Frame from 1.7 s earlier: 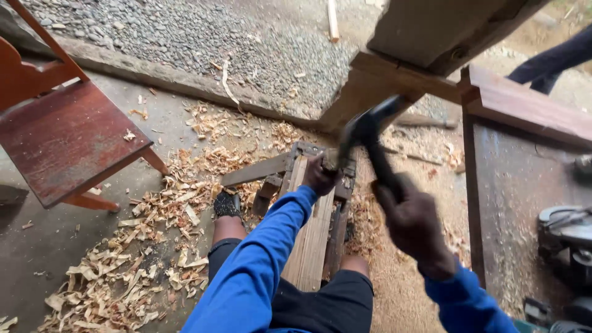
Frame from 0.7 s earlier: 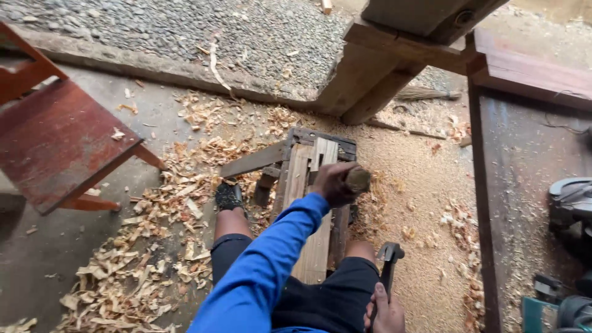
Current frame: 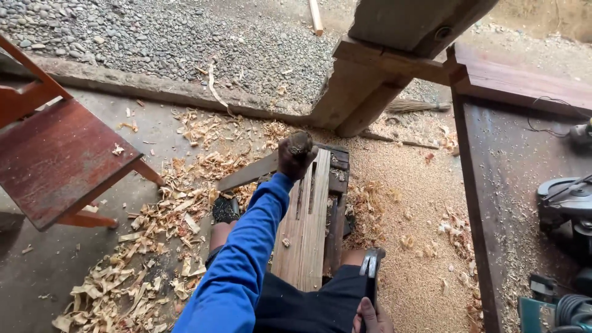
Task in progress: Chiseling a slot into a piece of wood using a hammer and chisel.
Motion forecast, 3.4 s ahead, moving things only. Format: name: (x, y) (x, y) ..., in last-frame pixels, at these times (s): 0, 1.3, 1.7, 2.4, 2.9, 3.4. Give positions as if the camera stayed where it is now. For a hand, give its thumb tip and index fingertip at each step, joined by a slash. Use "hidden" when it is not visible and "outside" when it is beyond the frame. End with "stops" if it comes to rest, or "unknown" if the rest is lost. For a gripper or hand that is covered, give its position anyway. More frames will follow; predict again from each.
black claw hammer: (370, 285) (372, 201) (387, 124) (338, 143) (347, 150) (364, 262)
wide chisel with wooden handle: (297, 155) (297, 155) (303, 154) (313, 154) (308, 154) (305, 239)
left hand: (317, 149)/(310, 146) (316, 150)/(296, 137) (322, 149)/(311, 134) (332, 148)/(328, 139) (333, 147)/(326, 135) (328, 275)/(339, 272)
right hand: (365, 300)/(360, 311) (366, 228)/(357, 230) (362, 169)/(367, 162) (340, 171)/(352, 169) (338, 173)/(348, 175) (352, 272)/(345, 280)

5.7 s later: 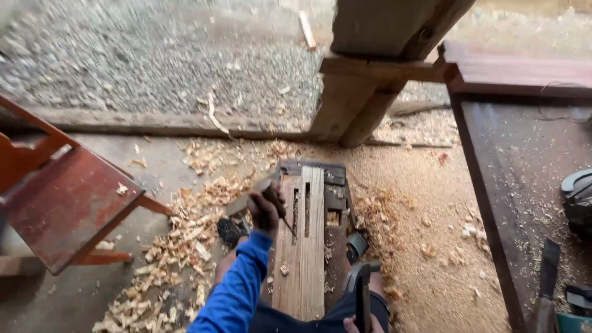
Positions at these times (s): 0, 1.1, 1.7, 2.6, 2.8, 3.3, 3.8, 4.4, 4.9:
black claw hammer: (363, 296) (390, 168) (447, 59) (352, 229) (348, 234) (416, 170) (339, 136) (344, 215) (358, 254)
narrow chisel with dark handle: (275, 203) (295, 189) (298, 190) (298, 195) (297, 195) (298, 199) (298, 199) (298, 181) (294, 182)
left hand: (249, 190)/(274, 184) (312, 176)/(306, 177) (314, 181)/(308, 181) (316, 187)/(309, 184) (314, 187)/(308, 185) (314, 192)/(307, 188) (313, 189)/(305, 184) (310, 168)/(304, 168) (312, 171)/(306, 170)
right hand: (347, 318)/(355, 316) (400, 198)/(388, 186) (349, 142)/(341, 138) (344, 237)/(345, 250) (341, 239)/(344, 255) (383, 231)/(380, 213) (354, 172)/(357, 163) (338, 234)/(345, 240) (353, 265)/(352, 279)

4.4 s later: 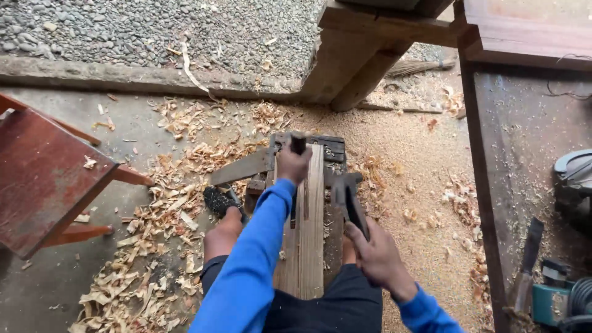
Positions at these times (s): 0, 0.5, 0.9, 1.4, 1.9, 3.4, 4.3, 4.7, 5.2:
black claw hammer: (353, 205) (364, 243) (366, 246) (497, 135) (563, 54) (369, 238) (359, 190) outside (556, 50)
narrow chisel with dark handle: (296, 159) (297, 165) (303, 176) (298, 166) (299, 163) (300, 160) (308, 180) (306, 177) (303, 169)
left hand: (310, 147)/(303, 145) (317, 155)/(310, 152) (321, 168)/(312, 161) (315, 159)/(307, 154) (314, 157)/(305, 152) (319, 153)/(310, 147) (323, 183)/(312, 167) (322, 171)/(314, 160) (317, 165)/(308, 155)
right hand: (348, 226)/(352, 230) (361, 256)/(357, 268) (360, 259)/(354, 264) (406, 186)/(388, 177) (462, 95)/(420, 109) (365, 251)/(361, 264) (347, 216)/(351, 195) (428, 171)/(411, 158) (387, 151)/(377, 143)

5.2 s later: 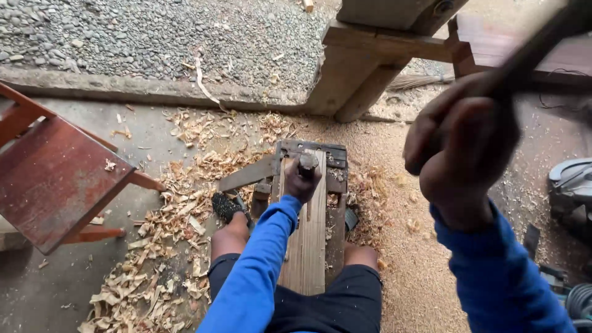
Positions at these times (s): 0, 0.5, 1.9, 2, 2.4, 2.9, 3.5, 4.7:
black claw hammer: (523, 60) (361, 200) (440, 184) (330, 184) (514, 124) (501, 38) (353, 209) (377, 203)
narrow chisel with dark handle: (306, 173) (302, 161) (317, 179) (310, 184) (308, 167) (304, 153) (300, 160) (305, 174)
left hand: (320, 169)/(311, 160) (315, 152)/(306, 144) (332, 176)/(327, 165) (326, 176)/(324, 166) (323, 163)/(316, 155) (317, 146)/(309, 145) (316, 149)/(309, 147) (322, 169)/(309, 156)
right hand: (381, 150)/(372, 143) (355, 215)/(358, 233) (352, 212)/(357, 202) (338, 206)/(348, 200) (377, 164)/(372, 162) (376, 96)/(374, 105) (351, 218)/(348, 233) (378, 224)/(368, 212)

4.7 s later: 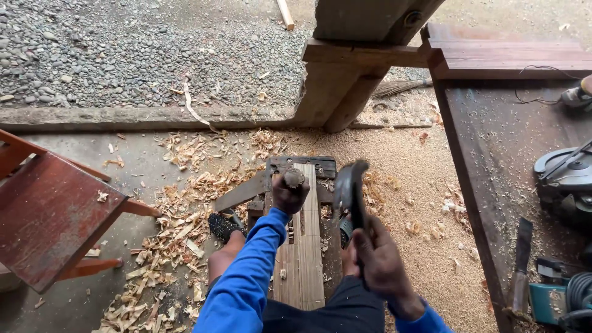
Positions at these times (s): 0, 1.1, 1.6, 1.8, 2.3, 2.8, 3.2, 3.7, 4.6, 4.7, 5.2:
black claw hammer: (357, 211) (310, 165) (320, 182) (353, 197) (360, 240) (352, 229) (398, 154) (462, 104) (315, 204) (333, 225) (373, 258)
narrow chisel with dark handle: (292, 188) (290, 186) (286, 175) (290, 150) (286, 165) (295, 183) (294, 182) (290, 174) (285, 169) (288, 170) (284, 184)
left hand: (308, 182)/(295, 170) (303, 173)/(296, 173) (298, 160)/(292, 157) (300, 150)/(284, 148) (308, 153)/(298, 154) (313, 174)/(305, 173) (310, 175)/(303, 174) (304, 167)/(297, 168) (296, 162)/(289, 166) (299, 170)/(295, 175) (302, 172)/(296, 171)
right hand: (359, 231)/(350, 221) (318, 175)/(328, 175) (318, 193)/(327, 198) (345, 210)/(345, 226) (358, 250)/(356, 265) (353, 244)/(345, 250) (357, 184)/(359, 178) (371, 149)/(375, 136) (316, 217)/(323, 224) (330, 246)/(329, 251) (370, 271)/(367, 286)

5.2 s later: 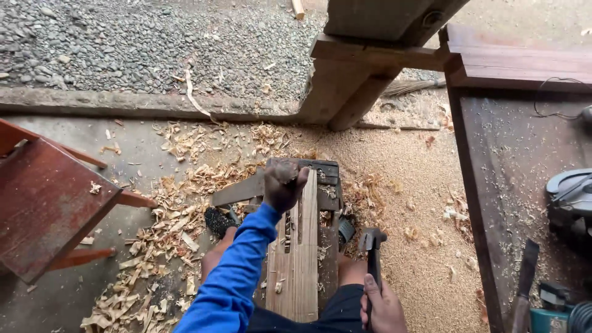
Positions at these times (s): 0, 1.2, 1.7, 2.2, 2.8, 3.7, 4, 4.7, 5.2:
black claw hammer: (373, 264) (307, 170) (309, 157) (355, 229) (358, 243) (356, 178) (376, 103) (344, 210) (356, 231)
narrow chisel with dark handle: (286, 183) (290, 177) (293, 167) (299, 181) (288, 182) (297, 181) (294, 179) (287, 143) (290, 167)
left hand: (305, 172)/(300, 170) (310, 170)/(305, 161) (309, 156)/(304, 159) (314, 170)/(310, 168) (307, 170)/(298, 170) (313, 174)/(307, 167) (310, 170)/(302, 169) (299, 134)/(294, 136) (308, 157)/(299, 156)
right hand: (368, 277)/(364, 292) (314, 187)/(325, 181) (310, 172)/(319, 181) (356, 241)/(348, 256) (359, 255)/(349, 270) (330, 200)/(339, 192) (387, 155)/(380, 153) (343, 221)/(341, 236) (355, 244)/(350, 260)

